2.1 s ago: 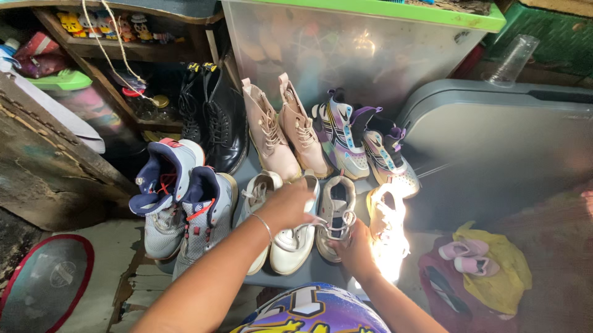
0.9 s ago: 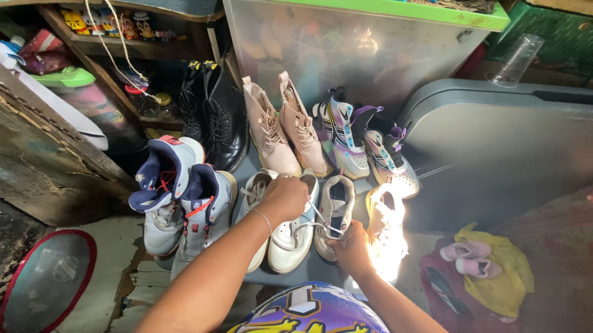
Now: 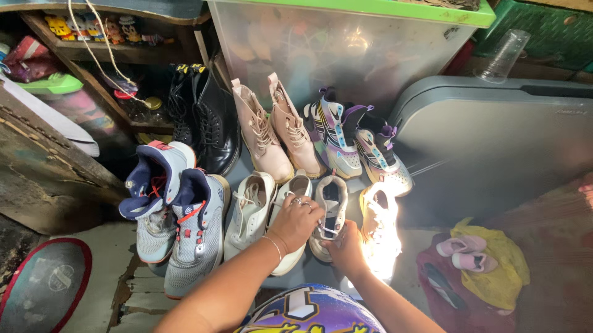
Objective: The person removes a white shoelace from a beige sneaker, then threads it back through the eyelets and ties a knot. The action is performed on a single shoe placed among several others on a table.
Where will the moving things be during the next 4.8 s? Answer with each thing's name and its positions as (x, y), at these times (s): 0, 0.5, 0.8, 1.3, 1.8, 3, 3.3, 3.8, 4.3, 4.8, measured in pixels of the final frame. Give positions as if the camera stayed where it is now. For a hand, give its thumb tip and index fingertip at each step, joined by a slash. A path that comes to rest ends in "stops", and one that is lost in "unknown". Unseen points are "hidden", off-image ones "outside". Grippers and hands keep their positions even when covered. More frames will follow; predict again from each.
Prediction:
white shoelace: (324, 230) (325, 231) (328, 231) (325, 225) (323, 226) (323, 229) (324, 230) (325, 232) (314, 221) (306, 214)
left hand: (316, 222)/(319, 218) (311, 228)/(311, 225) (318, 220)/(317, 221) (315, 224)/(317, 223) (316, 223)/(312, 220) (315, 222)/(316, 227) (316, 222)/(312, 225) (318, 225)/(313, 228) (311, 221)/(302, 208) (286, 197)/(294, 197)
right hand: (322, 242)/(337, 222) (322, 244)/(337, 225) (330, 243)/(347, 226) (330, 233)/(331, 229) (329, 236)/(334, 225) (330, 232)/(329, 229) (331, 241)/(332, 229) (331, 247)/(336, 220) (333, 248)/(335, 218) (336, 247)/(334, 218)

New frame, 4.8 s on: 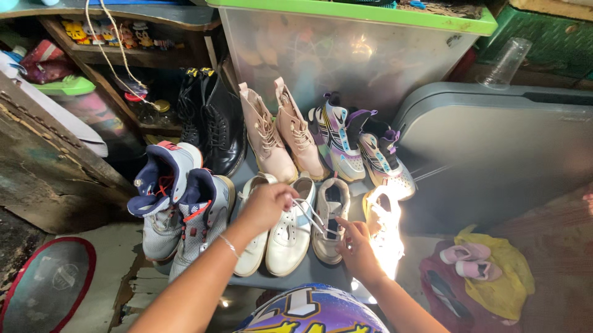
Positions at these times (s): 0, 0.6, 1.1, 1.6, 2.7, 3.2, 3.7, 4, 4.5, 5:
white shoelace: (309, 215) (267, 178) (293, 194) (326, 237) (329, 255) stops
left hand: (289, 198)/(296, 198) (202, 117)/(206, 110) (265, 157)/(272, 148) (343, 211)/(340, 208) (331, 215)/(345, 214) (341, 214)/(342, 198) (339, 214)/(338, 206) stops
right hand: (337, 248)/(335, 219) (337, 248)/(335, 219) (348, 239)/(350, 222) (350, 222)/(348, 218) (343, 236)/(344, 240) (343, 236)/(344, 238) (342, 235)/(343, 238) (339, 236)/(344, 237) (341, 232)/(343, 234) (338, 228)/(345, 227)

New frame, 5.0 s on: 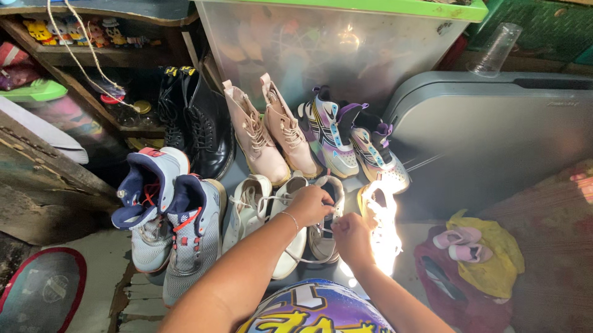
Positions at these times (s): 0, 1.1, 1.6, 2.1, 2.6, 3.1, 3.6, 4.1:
white shoelace: (324, 252) (336, 226) (391, 189) (360, 197) (346, 200) (339, 216) (327, 225) (327, 227)
left hand: (332, 212)/(330, 206) (332, 212)/(329, 207) (330, 212)/(327, 206) (330, 211)/(328, 206) (330, 211)/(328, 206) (326, 204)/(323, 191) (319, 217)/(309, 220) (303, 221)/(305, 217)
right hand: (335, 225)/(341, 224) (361, 189)/(361, 192) (471, 137)/(475, 142) (377, 212)/(377, 203) (339, 210)/(341, 213) (336, 221)/(338, 219) (333, 218)/(338, 221) (342, 218)/(340, 220)

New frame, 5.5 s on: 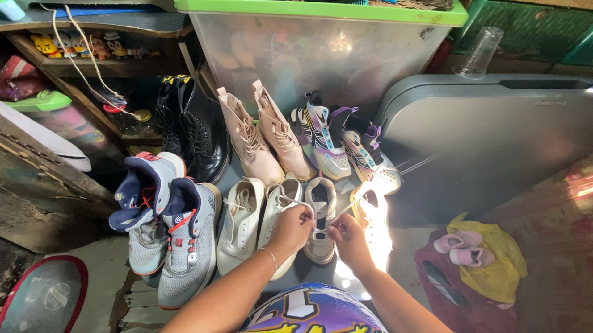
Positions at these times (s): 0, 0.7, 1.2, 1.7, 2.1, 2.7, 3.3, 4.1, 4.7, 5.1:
white shoelace: (322, 229) (321, 230) (322, 229) (322, 217) (324, 197) (324, 203) (328, 199) (343, 169) (338, 177) (321, 206)
left hand: (316, 223)/(313, 218) (308, 222)/(303, 223) (313, 224)/(310, 222) (318, 209)/(317, 210) (326, 198)/(325, 198) (326, 189)/(315, 182) (312, 161)/(312, 161) (343, 156)/(337, 156) (333, 170)/(332, 162) (298, 172)/(301, 168)
right hand: (330, 229)/(331, 227) (337, 220)/(340, 226) (335, 221)/(338, 226) (336, 222)/(335, 222) (338, 215)/(338, 209) (348, 204)/(346, 198) (362, 182)/(357, 177) (335, 181)/(331, 181) (340, 185)/(337, 187) (371, 184)/(365, 184)

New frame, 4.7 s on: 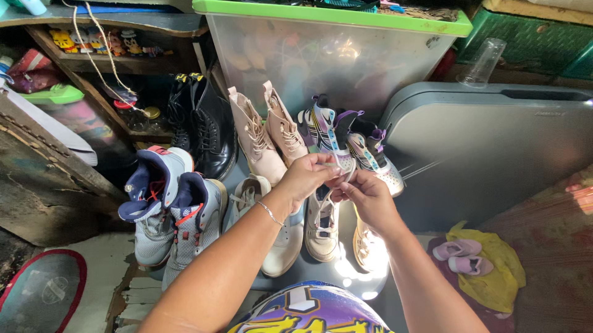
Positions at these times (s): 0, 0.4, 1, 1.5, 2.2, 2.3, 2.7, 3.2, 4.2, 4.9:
white shoelace: (341, 176) (323, 204) (335, 221) (338, 234) (327, 253) (327, 253) (328, 251) (328, 235) (327, 229) (329, 226)
left hand: (336, 169)/(335, 162) (301, 171)/(304, 167) (278, 199)/(280, 184) (310, 207)/(314, 186) (322, 220)/(324, 219) (322, 216)/(326, 215) (321, 213)/(328, 213) (323, 220)/(328, 212) (319, 211)/(325, 211) (324, 212)/(326, 212)
right hand: (343, 184)/(339, 186) (373, 183)/(366, 184) (421, 194)/(418, 192) (369, 214)/(365, 206) (344, 224)/(345, 224) (344, 225)/(345, 225) (343, 223)/(344, 223) (336, 222)/(340, 221) (332, 219)/(333, 200) (340, 215)/(334, 203)

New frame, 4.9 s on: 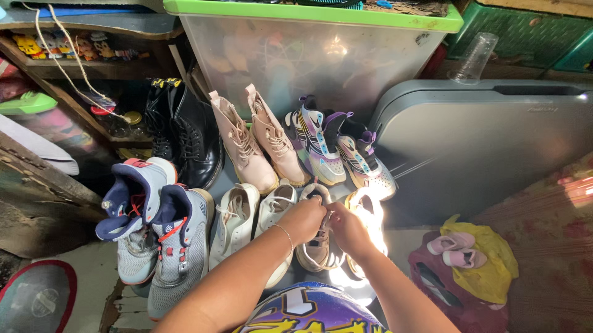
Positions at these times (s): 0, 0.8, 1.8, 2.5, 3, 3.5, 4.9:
white shoelace: (322, 233) (318, 229) (312, 228) (304, 184) (310, 211) (317, 224) (295, 229)
left hand: (316, 219)/(319, 218) (310, 216)/(314, 214) (303, 189)/(306, 192) (277, 125)/(278, 126) (294, 181)/(308, 164) (318, 211)/(314, 203) (270, 227)/(266, 227)
right hand: (332, 221)/(326, 208) (329, 226)/(324, 208) (308, 260)/(332, 218) (307, 250)/(329, 243) stops

